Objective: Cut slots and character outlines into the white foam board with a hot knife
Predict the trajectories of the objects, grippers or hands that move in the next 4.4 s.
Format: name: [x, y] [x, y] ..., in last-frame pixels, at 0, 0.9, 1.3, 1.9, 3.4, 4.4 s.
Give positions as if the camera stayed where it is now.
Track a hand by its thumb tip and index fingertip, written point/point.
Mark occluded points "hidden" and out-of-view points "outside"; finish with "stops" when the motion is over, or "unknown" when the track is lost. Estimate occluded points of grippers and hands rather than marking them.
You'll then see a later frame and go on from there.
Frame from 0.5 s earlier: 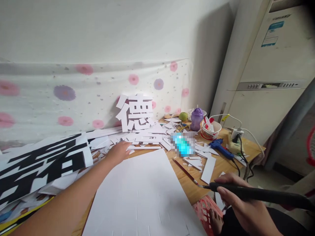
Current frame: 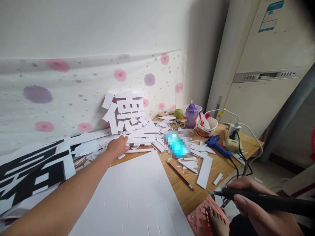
black pen-shaped knife: [266, 201] outside outside outside outside outside
white foam character cutout: [135, 140] [124, 215] outside outside outside outside
left hand: [129, 146]/[127, 141] [102, 223]/[99, 229] outside outside outside outside
right hand: [229, 192]/[226, 190] [216, 216]/[208, 186] outside/[173, 229] outside/[174, 232] outside/[175, 233] outside/[177, 222]

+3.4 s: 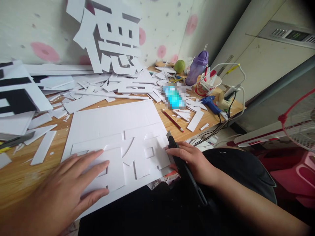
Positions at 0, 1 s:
left hand: [104, 182]/[105, 167] [147, 186]/[146, 157]
right hand: [170, 164]/[166, 153] [173, 164]/[169, 147]

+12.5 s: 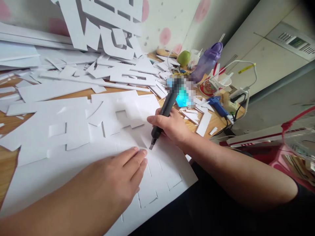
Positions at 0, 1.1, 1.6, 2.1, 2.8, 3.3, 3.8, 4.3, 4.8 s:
black pen-shaped knife: [165, 112] [162, 111] [161, 108] [161, 106] [162, 106] [173, 102] [202, 118] [189, 122] [188, 122]
left hand: [146, 177]/[150, 161] [136, 181]/[148, 166] [137, 180]/[145, 170] [137, 182]/[146, 168] [140, 177]/[146, 165] unknown
right hand: [145, 119]/[158, 124] [142, 121]/[151, 123] [144, 117]/[151, 120] [145, 114]/[151, 117] [147, 113]/[154, 115] [151, 99]/[159, 106] [178, 117]/[181, 123] [161, 121]/[171, 130] [160, 123]/[170, 131]

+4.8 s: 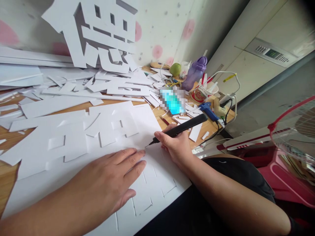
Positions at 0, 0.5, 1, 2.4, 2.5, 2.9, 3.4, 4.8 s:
black pen-shaped knife: [178, 129] [177, 129] [175, 127] [176, 126] [177, 126] [179, 125] [183, 123] [197, 120]
left hand: [138, 184]/[145, 166] [139, 184]/[145, 166] [136, 182]/[146, 166] [129, 181]/[146, 165] [130, 182]/[146, 165] [129, 184]/[146, 166] stops
right hand: [152, 132]/[163, 139] [151, 134]/[163, 139] [150, 132]/[162, 138] [153, 129]/[164, 131] [154, 129]/[165, 130] [157, 128]/[168, 132] [162, 126]/[172, 130] [176, 119]/[182, 126]

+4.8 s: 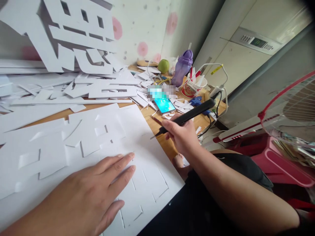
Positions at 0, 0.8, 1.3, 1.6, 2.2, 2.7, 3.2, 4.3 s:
black pen-shaped knife: [183, 118] [164, 127] [159, 130] [164, 127] [167, 125] [168, 124] [179, 119] [188, 119]
left hand: [116, 192]/[136, 172] [124, 191]/[135, 171] unknown
right hand: [162, 118]/[170, 125] [137, 134]/[150, 139] [138, 135]/[149, 138] [144, 132]/[155, 135] [143, 132]/[154, 134] [145, 132]/[156, 134] [157, 125]/[168, 129] [163, 120]/[168, 122]

